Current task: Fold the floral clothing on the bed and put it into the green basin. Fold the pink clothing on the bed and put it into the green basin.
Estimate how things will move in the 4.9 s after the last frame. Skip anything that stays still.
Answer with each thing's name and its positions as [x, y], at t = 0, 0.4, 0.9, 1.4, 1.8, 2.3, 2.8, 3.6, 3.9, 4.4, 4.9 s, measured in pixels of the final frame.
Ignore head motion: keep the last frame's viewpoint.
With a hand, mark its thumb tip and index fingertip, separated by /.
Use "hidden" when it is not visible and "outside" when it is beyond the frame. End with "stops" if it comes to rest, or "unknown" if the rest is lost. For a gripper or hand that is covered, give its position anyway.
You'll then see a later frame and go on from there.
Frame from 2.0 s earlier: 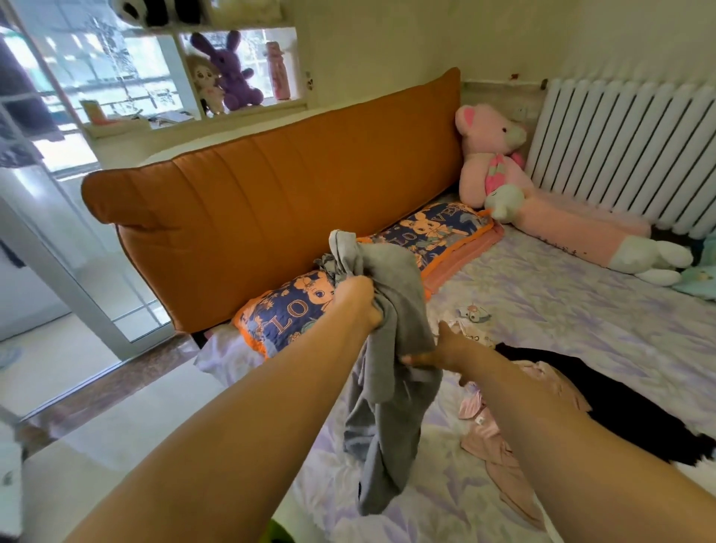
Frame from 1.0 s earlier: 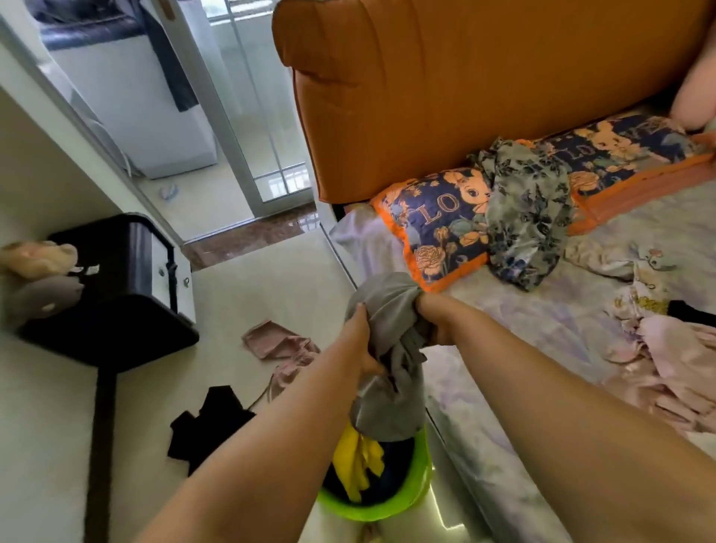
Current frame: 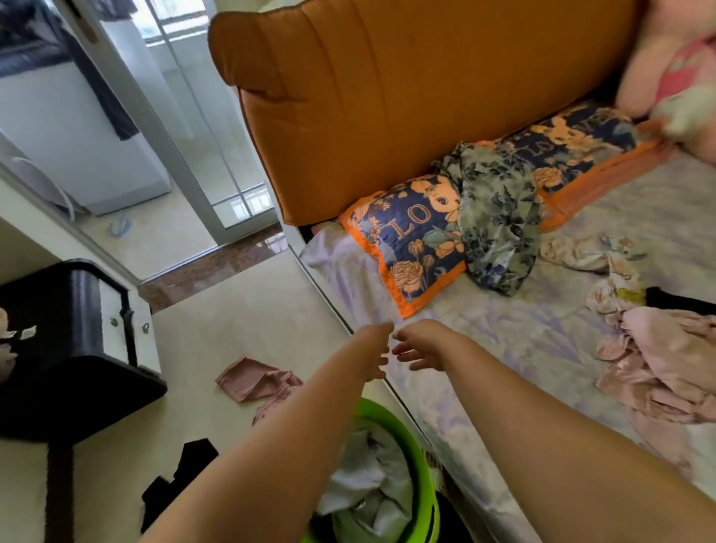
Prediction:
gray-green floral garment: [496, 215] [496, 215] [496, 215] [487, 199] [465, 214] [467, 219] [427, 282] [350, 393] [345, 448] [384, 470] [384, 470]
right hand: [398, 334]/[392, 341] [454, 250]/[449, 257] [470, 210]/[467, 207] [466, 199]/[463, 206] [452, 238]/[445, 249] [479, 219]/[499, 210] [466, 231]/[453, 240] [347, 362]/[338, 385] [352, 401]/[347, 423] [386, 418]/[383, 424] [530, 385]/[519, 389]

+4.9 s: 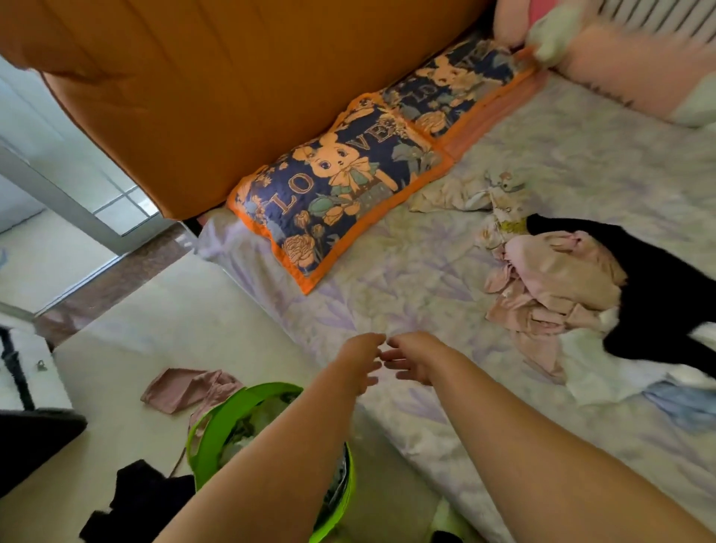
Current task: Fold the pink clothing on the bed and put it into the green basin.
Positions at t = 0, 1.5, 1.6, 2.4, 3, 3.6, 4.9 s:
pale pink garment: [550, 289] hidden hidden [569, 257] [641, 122] [566, 203] [245, 370]
left hand: [386, 337]/[385, 342] [501, 273]/[497, 279] unknown

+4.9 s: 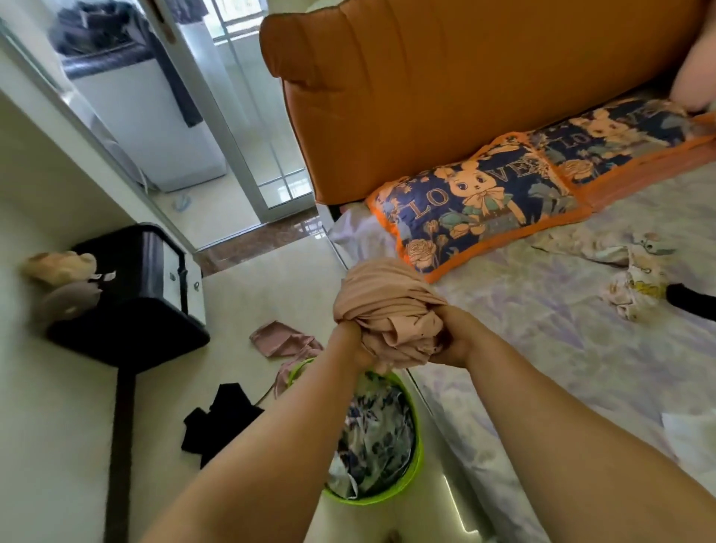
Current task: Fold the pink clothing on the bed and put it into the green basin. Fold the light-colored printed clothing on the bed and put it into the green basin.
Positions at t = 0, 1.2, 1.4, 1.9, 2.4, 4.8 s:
pale pink garment: [389, 313] [375, 455] stops
cream cartoon-printed garment: [615, 263] [615, 263] [615, 263] [615, 263] [615, 263] [545, 287]
left hand: [357, 300]/[383, 308] [471, 332]/[463, 339] [556, 313]/[546, 317] [621, 292]/[609, 299] [602, 280]/[601, 278] [558, 266]/[567, 292]
right hand: [418, 303]/[404, 315] [506, 338]/[496, 343] [590, 323]/[576, 326] [635, 301]/[624, 307] [611, 295]/[617, 292] [544, 265]/[542, 275]

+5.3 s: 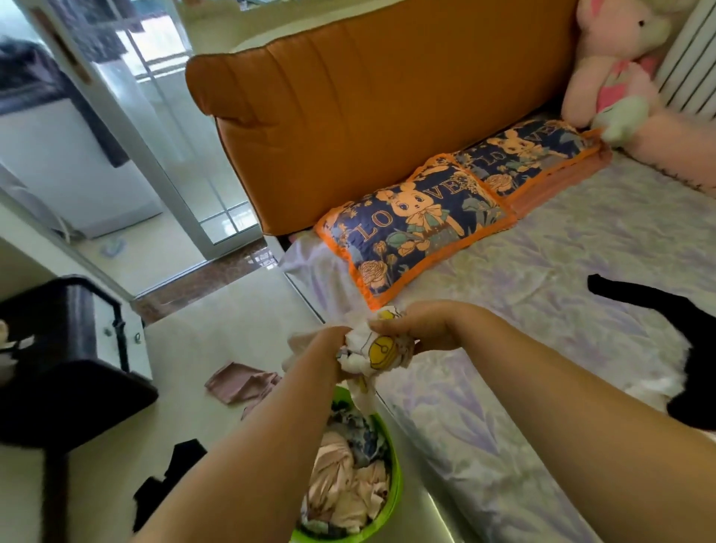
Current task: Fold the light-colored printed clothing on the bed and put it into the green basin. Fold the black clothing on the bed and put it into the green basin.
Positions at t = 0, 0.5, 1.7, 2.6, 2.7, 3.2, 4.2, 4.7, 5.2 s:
cream cartoon-printed garment: [367, 350] [317, 386] [358, 476] stops
black long-sleeved garment: [688, 341] [688, 341] [688, 341] [688, 341] [688, 341] [688, 341] outside [685, 389] [595, 348]
left hand: [344, 304]/[339, 305] [295, 388]/[296, 371] [354, 408]/[334, 386] outside/[682, 393] outside/[705, 397] outside/[712, 381] outside outside [661, 269]/[680, 270]
right hand: [371, 325]/[375, 341] [306, 384]/[299, 321] [384, 398]/[394, 378] [711, 436]/outside outside outside outside [697, 409]/outside [613, 369]/[593, 375]

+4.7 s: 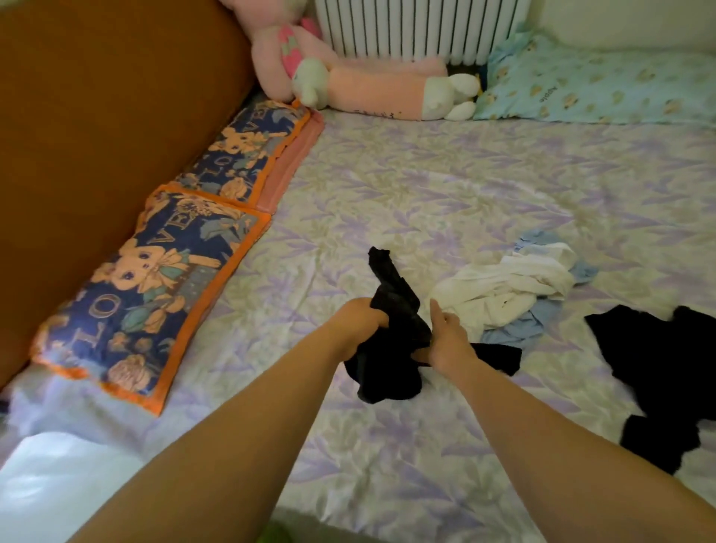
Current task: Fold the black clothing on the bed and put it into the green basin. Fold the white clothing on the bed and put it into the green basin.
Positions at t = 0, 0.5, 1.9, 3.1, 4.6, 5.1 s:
black long-sleeved garment: [392, 341] [298, 365] outside outside stops
white garment: [503, 289] [503, 289] [503, 289] [503, 289] [475, 315] [436, 326]
left hand: [385, 322]/[393, 319] [229, 303]/[237, 299] outside [136, 524]/[157, 526] [472, 288]/[466, 294] [457, 265]/[483, 291]
right hand: [407, 352]/[433, 300] [325, 372]/[322, 382] outside [184, 493]/[197, 488] [531, 284]/[533, 288] [483, 275]/[474, 282]

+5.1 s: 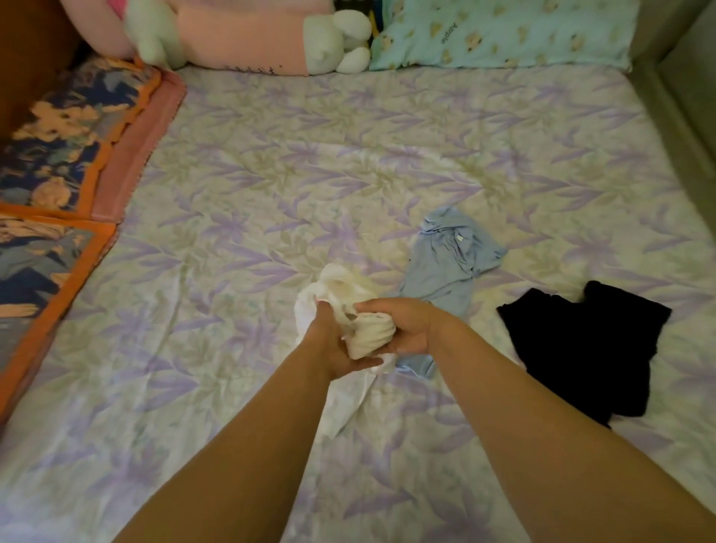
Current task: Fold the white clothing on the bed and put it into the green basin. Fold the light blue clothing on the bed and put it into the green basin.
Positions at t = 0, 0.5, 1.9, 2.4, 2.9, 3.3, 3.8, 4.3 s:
white garment: [349, 330] [241, 492] hidden hidden hidden outside outside outside
left hand: [322, 295]/[365, 320] [258, 351]/[264, 352] outside unknown
right hand: [352, 310]/[344, 319] [295, 501]/[284, 496] unknown

